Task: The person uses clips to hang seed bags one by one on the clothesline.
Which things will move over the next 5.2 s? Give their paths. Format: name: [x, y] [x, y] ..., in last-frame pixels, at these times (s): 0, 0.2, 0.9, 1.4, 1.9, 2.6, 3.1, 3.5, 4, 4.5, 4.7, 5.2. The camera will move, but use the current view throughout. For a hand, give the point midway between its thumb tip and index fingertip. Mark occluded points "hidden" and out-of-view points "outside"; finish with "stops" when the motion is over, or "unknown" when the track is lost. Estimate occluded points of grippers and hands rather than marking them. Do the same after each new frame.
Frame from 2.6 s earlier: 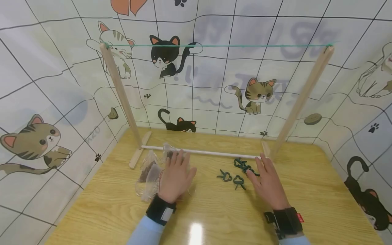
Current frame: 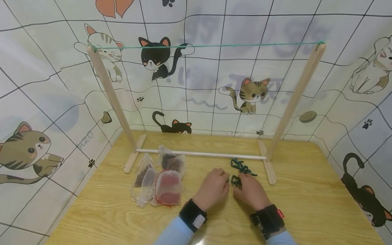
green plastic clip: [236, 181] [235, 180] [231, 177] [233, 174] [232, 169] stops
left hand: [230, 180] [231, 180] [231, 177] [230, 172] [229, 166] [231, 168] [231, 168] [231, 169] [229, 170] [191, 172] [180, 172] [169, 177]
right hand: [241, 182] [239, 181] [236, 176] [240, 170] [240, 165] [239, 168] stops

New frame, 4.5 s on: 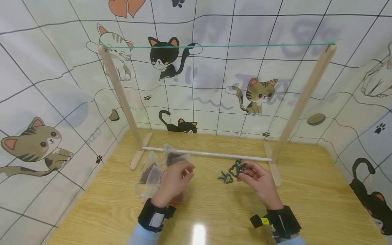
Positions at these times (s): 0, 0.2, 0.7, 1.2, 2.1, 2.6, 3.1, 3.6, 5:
mesh bag of red seeds with red drawstring: [178, 196] [178, 196] [176, 185] [177, 188] [190, 183] [201, 179] [217, 171] [231, 156] [262, 114]
green plastic clip: [236, 170] [236, 170] [237, 170] [237, 170] [239, 170] [240, 170] [245, 167] [255, 162] [295, 103]
left hand: [196, 171] [185, 171] [174, 176] [175, 172] [188, 173] [203, 168] [219, 164] [232, 149] [267, 99]
right hand: [242, 171] [243, 171] [244, 170] [245, 170] [246, 169] [246, 169] [251, 168] [262, 162] [303, 103]

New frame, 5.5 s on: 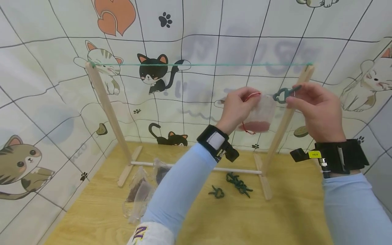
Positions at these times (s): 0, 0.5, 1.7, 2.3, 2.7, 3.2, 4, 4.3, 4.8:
mesh bag of red seeds with red drawstring: [258, 114] [269, 101] [278, 90] [277, 92] [277, 95] [277, 97] [274, 96] stops
green plastic clip: [284, 95] [295, 77] [297, 70] stops
left hand: [263, 96] [275, 82] [283, 68] [282, 70] [282, 76] [269, 89] [227, 122] [211, 144] [201, 166]
right hand: [292, 95] [307, 75] [310, 63] [306, 65] [305, 66] [302, 71] [284, 128] [271, 153] [257, 174]

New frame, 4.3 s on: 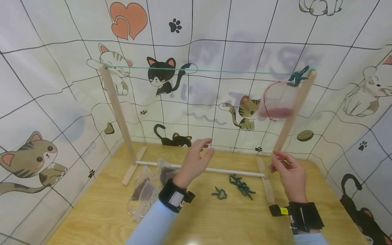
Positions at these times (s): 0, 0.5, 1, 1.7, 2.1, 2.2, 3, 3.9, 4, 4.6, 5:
green plastic clip: [220, 193] [220, 193] [220, 193] [221, 192] [222, 193] [222, 193] [221, 193] [228, 196] [228, 196] [226, 188] [225, 187]
left hand: [215, 145] [205, 167] [208, 171] [221, 188] [220, 197] [220, 198] [219, 207] [225, 201] [226, 200] [227, 190] [228, 190]
right hand: [275, 156] [260, 176] [256, 181] [247, 187] [241, 191] [238, 192] [228, 196] [232, 192] [232, 193] [233, 188] [232, 188]

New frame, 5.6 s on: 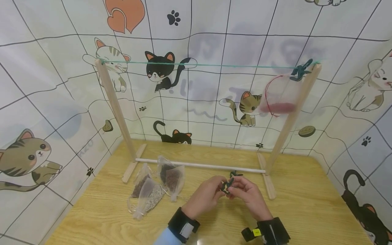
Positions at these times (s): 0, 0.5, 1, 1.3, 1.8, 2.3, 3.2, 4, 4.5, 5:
mesh bag of brown seeds: [174, 180] [174, 180] [174, 180] [176, 179] [178, 178] [178, 179] [177, 176] [189, 182] [193, 182] [199, 184]
left hand: [229, 189] [227, 189] [200, 179] [186, 178] [180, 184] [181, 187] [180, 174] [191, 170] [193, 179] [200, 174]

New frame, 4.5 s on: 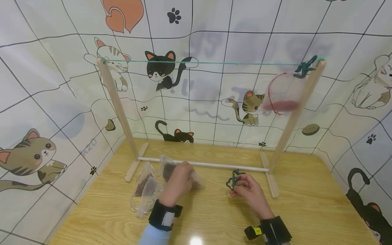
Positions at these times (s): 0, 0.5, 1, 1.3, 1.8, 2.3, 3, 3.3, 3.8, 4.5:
green plastic clip: [232, 182] [232, 181] [230, 182] [229, 181] [230, 200] [228, 203] [236, 193] [245, 185] [253, 172] [263, 138]
mesh bag of brown seeds: [195, 182] [201, 184] [207, 187] [207, 188] [207, 188] [206, 188] [206, 187] [208, 184] [214, 168] [228, 141]
left hand: [194, 178] [202, 173] [210, 172] [214, 173] [215, 175] [215, 175] [214, 174] [215, 170] [226, 154] [241, 124]
right hand: [237, 183] [237, 184] [235, 182] [235, 184] [236, 186] [229, 209] [236, 188] [246, 182] [253, 167] [269, 134]

